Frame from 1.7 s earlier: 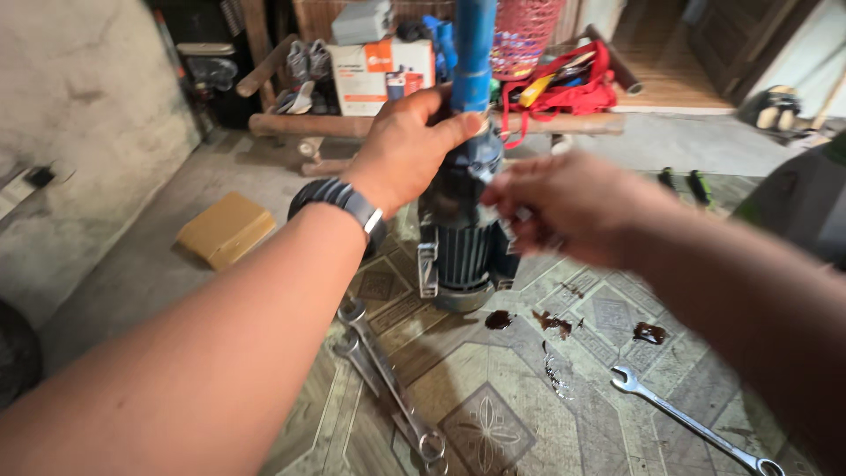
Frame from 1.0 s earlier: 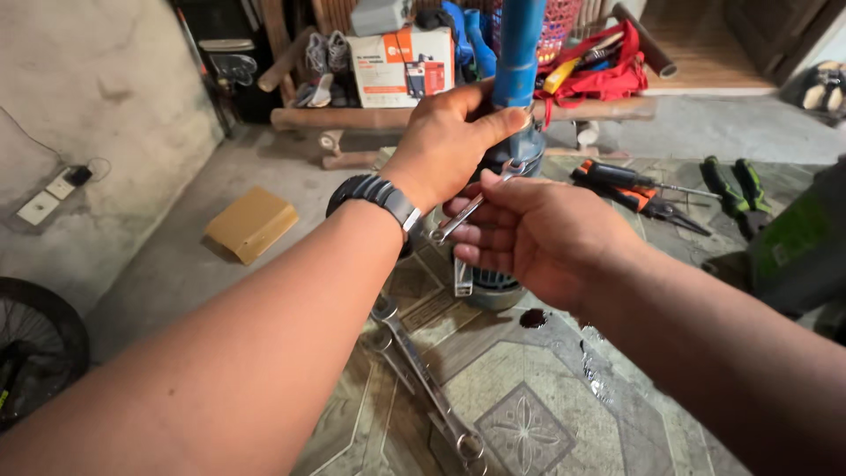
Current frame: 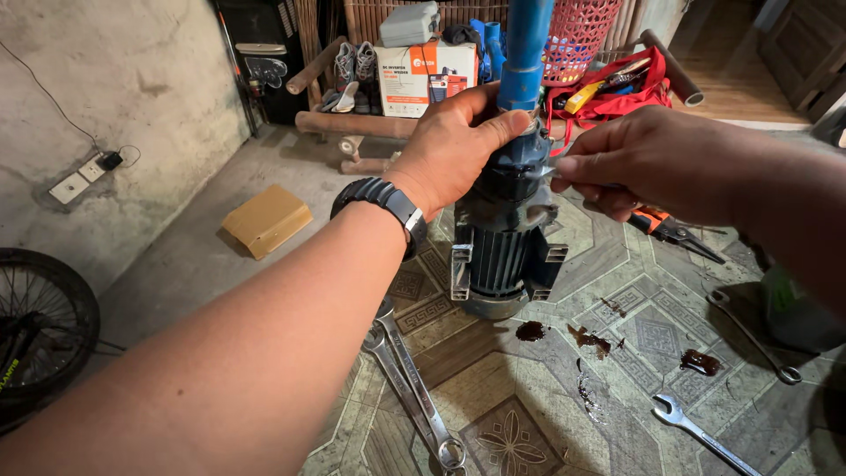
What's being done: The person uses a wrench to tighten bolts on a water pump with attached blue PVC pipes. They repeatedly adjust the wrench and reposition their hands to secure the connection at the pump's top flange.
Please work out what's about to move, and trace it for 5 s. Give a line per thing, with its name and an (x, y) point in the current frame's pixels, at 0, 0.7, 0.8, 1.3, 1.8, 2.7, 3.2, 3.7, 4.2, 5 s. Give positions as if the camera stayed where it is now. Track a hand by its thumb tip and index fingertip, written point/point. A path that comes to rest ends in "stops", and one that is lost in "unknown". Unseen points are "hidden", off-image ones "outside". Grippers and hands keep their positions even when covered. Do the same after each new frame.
small silver combination wrench: (582, 172) (580, 176) (580, 184) (480, 213) (592, 181) (551, 222) (562, 224) (595, 179) (590, 165) (592, 160)
right hand: (554, 163)/(571, 196) (551, 159)/(550, 192) (552, 161)/(548, 194) (496, 178)/(473, 200) (563, 155)/(564, 199) (535, 184)/(524, 220) (552, 193)/(534, 224) (554, 157)/(562, 199) (560, 153)/(568, 187) (562, 157)/(569, 188)

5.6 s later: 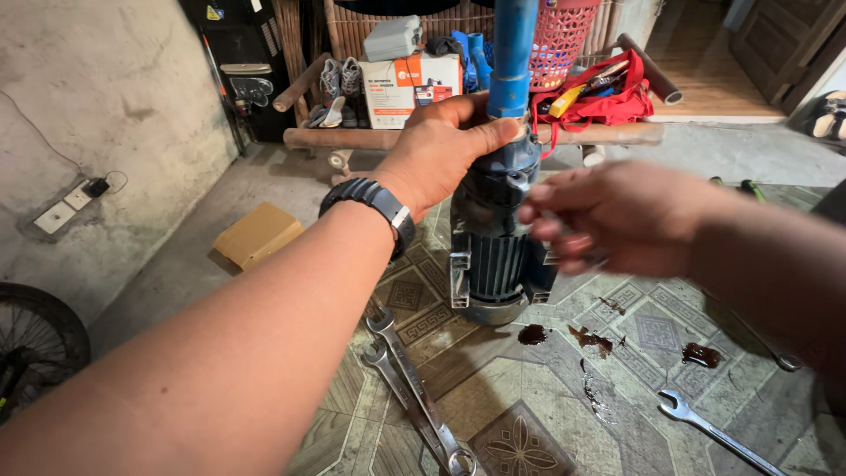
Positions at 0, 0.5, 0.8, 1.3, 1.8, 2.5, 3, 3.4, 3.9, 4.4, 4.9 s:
small silver combination wrench: (555, 219) (524, 222) (580, 191) (572, 169) (486, 220) (574, 184) (571, 174) (481, 221) (576, 204) (576, 178) (578, 185)
right hand: (531, 186)/(524, 213) (525, 182)/(500, 212) (545, 164)/(545, 200) (535, 163)/(546, 195) (505, 183)/(479, 203) (539, 164)/(546, 200) (537, 162)/(546, 196) (495, 194)/(473, 212) (556, 175)/(536, 208) (548, 162)/(552, 200) (541, 169)/(545, 206)

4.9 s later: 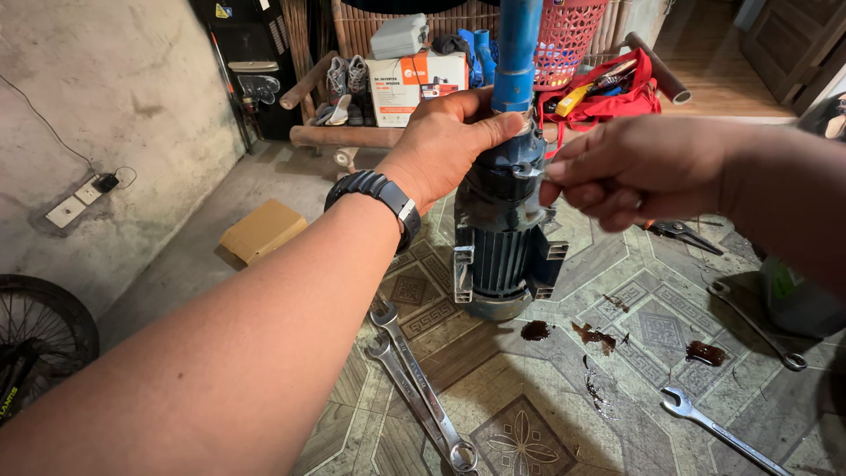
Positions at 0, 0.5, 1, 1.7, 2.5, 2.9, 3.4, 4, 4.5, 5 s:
small silver combination wrench: (582, 181) (502, 224) (551, 209) (579, 158) (533, 215) (511, 220) (576, 178) (580, 154) (572, 194) (502, 218)
right hand: (546, 164)/(549, 201) (507, 187)/(492, 206) (541, 177)/(525, 212) (548, 160)/(561, 178) (526, 179)/(518, 206) (514, 174)/(492, 204) (539, 164)/(557, 197) (540, 153)/(557, 177) (542, 175)/(542, 203) (508, 183)/(495, 197)

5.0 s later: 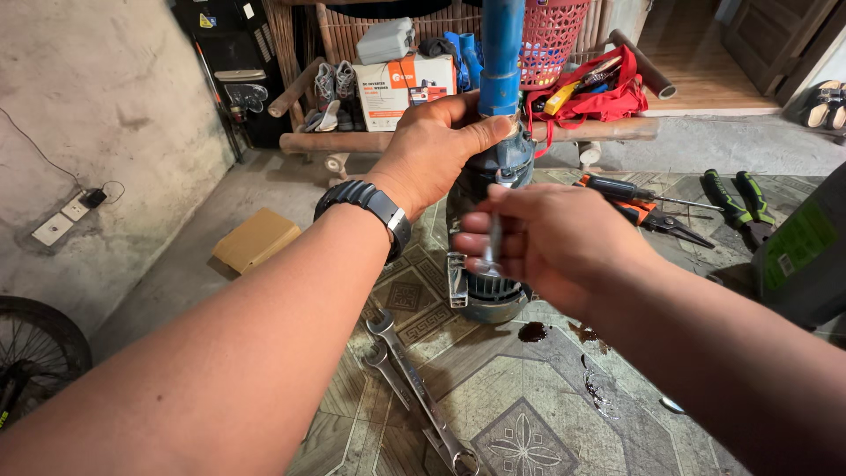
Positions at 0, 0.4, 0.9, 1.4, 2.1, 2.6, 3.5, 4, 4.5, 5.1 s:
small silver combination wrench: (496, 225) (490, 242) (571, 190) (574, 175) (569, 172) (532, 222) (575, 182) (568, 162) (571, 165) (572, 181)
right hand: (500, 189)/(488, 203) (499, 201)/(479, 229) (561, 173)/(548, 194) (550, 167)/(558, 191) (535, 165)/(546, 195) (516, 188)/(512, 212) (544, 177)/(551, 194) (538, 163)/(554, 179) (538, 164)/(546, 187) (537, 166)/(548, 197)

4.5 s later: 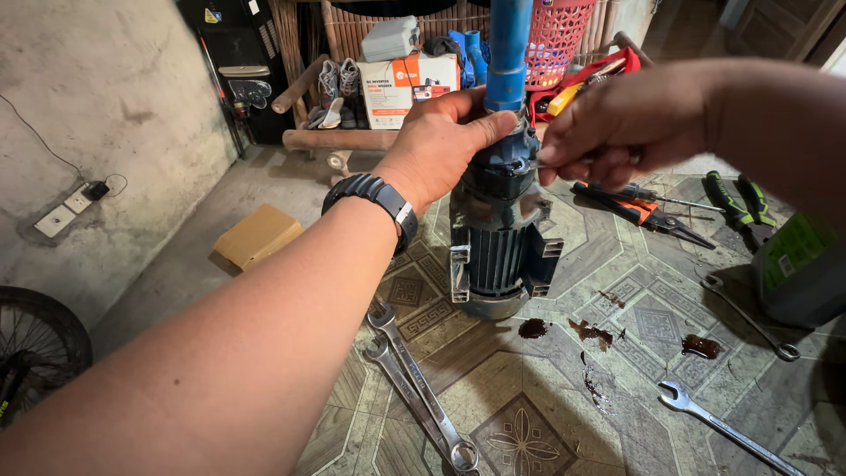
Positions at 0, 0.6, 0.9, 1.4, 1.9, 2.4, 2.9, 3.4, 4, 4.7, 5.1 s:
small silver combination wrench: (574, 160) (574, 175) (577, 172) (577, 174) (513, 223) (541, 210) (573, 170) (577, 173) (578, 173) (597, 113) (572, 119)
right hand: (541, 158)/(548, 181) (540, 160)/(550, 191) (535, 156)/(548, 189) (539, 159)/(549, 189) (510, 181)/(497, 200) (526, 176)/(515, 211) (533, 164)/(551, 190) (536, 160)/(549, 194) (535, 158)/(548, 195) (566, 111)/(556, 114) (537, 124)/(527, 128)

